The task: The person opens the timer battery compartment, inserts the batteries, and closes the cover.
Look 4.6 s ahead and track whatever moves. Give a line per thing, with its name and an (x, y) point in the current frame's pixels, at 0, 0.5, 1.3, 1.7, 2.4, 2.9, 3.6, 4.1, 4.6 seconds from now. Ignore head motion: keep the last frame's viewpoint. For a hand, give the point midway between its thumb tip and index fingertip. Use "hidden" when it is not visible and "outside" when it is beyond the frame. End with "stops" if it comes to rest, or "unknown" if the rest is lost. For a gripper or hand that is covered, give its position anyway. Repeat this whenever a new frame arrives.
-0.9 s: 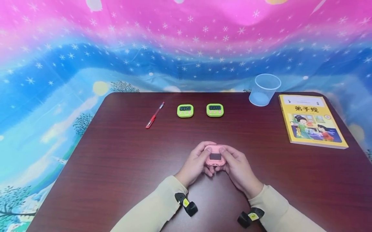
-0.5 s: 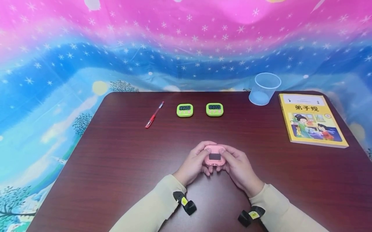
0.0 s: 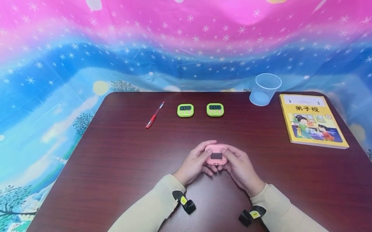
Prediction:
pink digital timer: (216, 155) (223, 153) (216, 158) (214, 153) (212, 147) (213, 146) (222, 135) (234, 123) (244, 113)
left hand: (216, 146) (214, 153) (214, 158) (212, 154) (209, 147) (209, 148) (219, 137) (230, 127) (240, 118)
right hand: (221, 148) (226, 147) (220, 159) (221, 152) (221, 149) (222, 149) (231, 138) (243, 127) (254, 115)

